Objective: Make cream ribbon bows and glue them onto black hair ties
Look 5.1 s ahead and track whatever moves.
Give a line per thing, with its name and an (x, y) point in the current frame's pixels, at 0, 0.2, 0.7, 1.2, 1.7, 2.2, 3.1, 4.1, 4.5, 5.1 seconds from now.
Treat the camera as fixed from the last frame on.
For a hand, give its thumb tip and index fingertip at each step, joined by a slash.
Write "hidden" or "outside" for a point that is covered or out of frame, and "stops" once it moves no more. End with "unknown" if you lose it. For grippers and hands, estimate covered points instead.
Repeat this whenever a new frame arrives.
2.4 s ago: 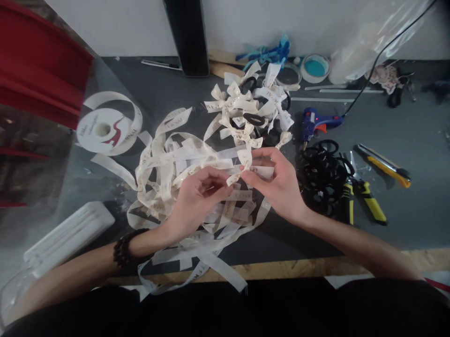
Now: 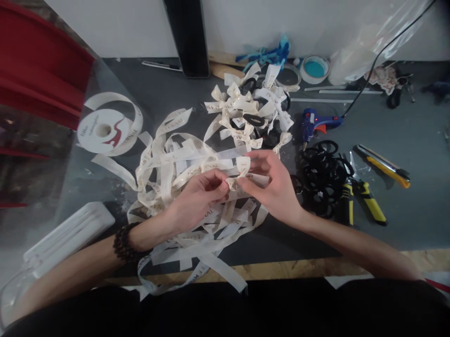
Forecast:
cream ribbon bow: (237, 175) (235, 181) (232, 182) (234, 183) (234, 184) (233, 185) (232, 183) (230, 183) stops
left hand: (232, 185)/(227, 186) (232, 179)/(230, 187) (233, 187)/(230, 183) (233, 183)/(232, 184) (231, 186)/(232, 187) (232, 191)/(232, 192) (234, 190)/(230, 187) (230, 187)/(225, 188) (230, 185)/(226, 187) (230, 187)/(229, 175)
right hand: (237, 181)/(247, 158) (243, 178)/(246, 162) (235, 186)/(233, 186) (237, 189)/(235, 189) (238, 188)/(244, 189) (235, 185)/(246, 181) (238, 186)/(240, 187) (232, 189)/(229, 183) (233, 192)/(236, 193) (233, 192)/(236, 194)

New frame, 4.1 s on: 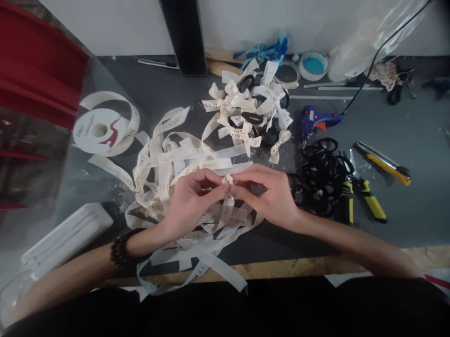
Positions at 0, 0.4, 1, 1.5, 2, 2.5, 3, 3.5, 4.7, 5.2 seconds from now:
left hand: (229, 186)/(224, 187) (229, 184)/(225, 186) (229, 186)/(228, 174) (222, 186)/(226, 171) (225, 181)/(227, 170) (226, 180)/(227, 167) (231, 182)/(225, 166) (228, 179)/(219, 164) (229, 183)/(219, 163) (227, 185)/(212, 161)
right hand: (231, 188)/(228, 182) (231, 191)/(234, 193) (231, 191)/(235, 193) (230, 187)/(235, 184) (240, 183)/(237, 187) (236, 181)/(237, 188) (238, 178)/(235, 184) (242, 173)/(241, 171) (232, 181)/(239, 186) (232, 177)/(240, 192)

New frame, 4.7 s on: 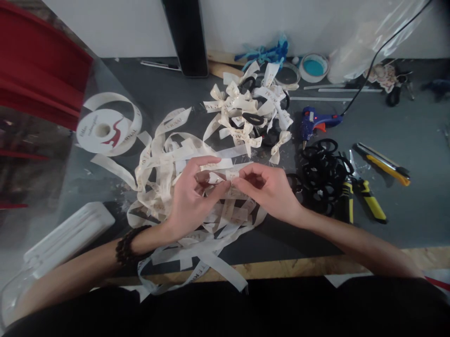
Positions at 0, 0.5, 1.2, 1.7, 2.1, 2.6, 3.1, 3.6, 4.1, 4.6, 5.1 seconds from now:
cream ribbon bow: (229, 176) (231, 178) (232, 175) (233, 190) (232, 179) (231, 181) (229, 181) (228, 181) (227, 180) (229, 183) (228, 179)
left hand: (230, 183)/(220, 163) (228, 185)/(214, 161) (235, 188)/(225, 159) (239, 203)/(233, 168) (235, 188)/(230, 179) (232, 184)/(227, 183) (230, 187)/(227, 182) (232, 188)/(230, 183) (234, 191)/(229, 181) (235, 190)/(234, 188) (231, 188)/(226, 182)
right hand: (233, 181)/(239, 186) (233, 177)/(241, 192) (238, 175)/(235, 163) (240, 178)/(239, 183) (232, 185)/(236, 168) (233, 187)/(233, 172) (237, 186)/(244, 184) (234, 186)/(236, 185) (236, 184)/(248, 180) (236, 184)/(247, 179) (236, 186)/(232, 185)

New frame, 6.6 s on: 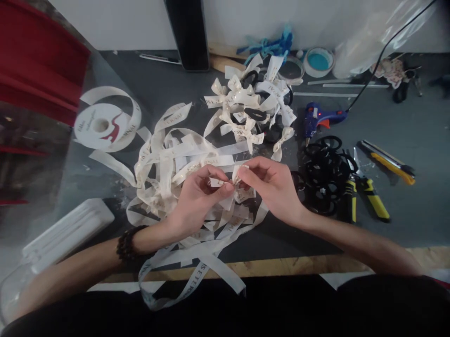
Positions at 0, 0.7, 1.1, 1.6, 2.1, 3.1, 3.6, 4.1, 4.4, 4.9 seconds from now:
cream ribbon bow: (233, 181) (230, 173) (231, 176) (232, 178) (236, 173) (233, 183) (234, 169) (234, 172) stops
left hand: (236, 184)/(227, 180) (226, 172)/(217, 160) (223, 168)/(223, 176) (221, 164)/(221, 180) (227, 174)/(225, 177) (239, 192)/(233, 185) (228, 175)/(221, 162) (231, 175)/(222, 164) (233, 181)/(221, 162) (221, 177)/(209, 147)
right hand: (238, 170)/(240, 175) (237, 171)/(239, 173) (241, 168)/(244, 173) (242, 169)/(245, 173) (244, 162)/(249, 168) (237, 174)/(239, 173) (239, 169)/(243, 159) (235, 176)/(239, 160) (237, 176)/(243, 160) (236, 180)/(243, 161)

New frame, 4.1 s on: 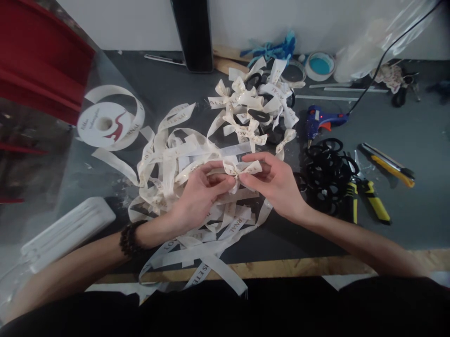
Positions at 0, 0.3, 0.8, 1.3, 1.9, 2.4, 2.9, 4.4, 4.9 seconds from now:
cream ribbon bow: (238, 172) (238, 173) (237, 174) (232, 175) (232, 174) (243, 200) (245, 201) (240, 191) (240, 195)
blue hot glue gun: (320, 120) (320, 120) (320, 120) (320, 120) (320, 120) (320, 120) (321, 120) (276, 145) (268, 150)
left hand: (235, 176)/(226, 165) (237, 181)/(225, 163) (226, 177)/(214, 147) (220, 163)/(212, 176) (233, 177)/(225, 174) (245, 203)/(242, 202) (243, 200)/(248, 201) (235, 193)/(237, 200) (237, 192)/(238, 201)
right hand: (239, 177)/(243, 161) (241, 176)/(246, 161) (240, 180)/(247, 162) (240, 180)/(246, 159) (241, 181)/(243, 162) (318, 122)/(317, 111) (321, 129)/(323, 113) (282, 155)/(284, 137) (274, 160)/(276, 143)

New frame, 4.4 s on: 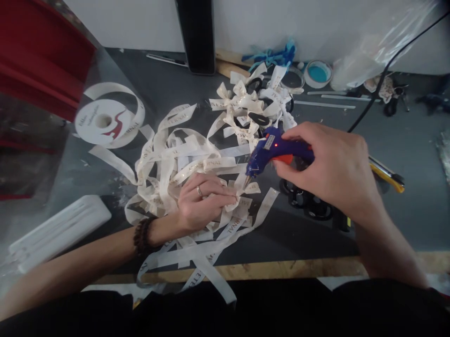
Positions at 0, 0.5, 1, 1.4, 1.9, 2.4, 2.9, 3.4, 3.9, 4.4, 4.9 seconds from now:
blue hot glue gun: (276, 149) (268, 153) (267, 154) (268, 152) (266, 148) (354, 97) (314, 129) stops
black hair tie: hidden hidden hidden hidden hidden hidden hidden hidden (297, 190) (263, 168) (254, 170)
left hand: (234, 194)/(236, 201) (235, 194)/(236, 202) (235, 194)/(236, 202) (235, 194)/(235, 202) (233, 193)/(235, 202) (232, 190)/(238, 200) (236, 194)/(239, 202) (237, 195)/(239, 203) (236, 190)/(238, 201) (231, 184)/(238, 196) (230, 185)/(235, 197)
right hand: (280, 158)/(283, 141) (272, 163)/(275, 146) (273, 164)/(274, 147) (274, 161)/(275, 145) (275, 156)/(276, 142) (352, 115)/(381, 56) (315, 137)/(322, 118) (299, 156)/(294, 160) (304, 187)/(298, 188) (266, 175)/(261, 176) (252, 177)/(246, 180)

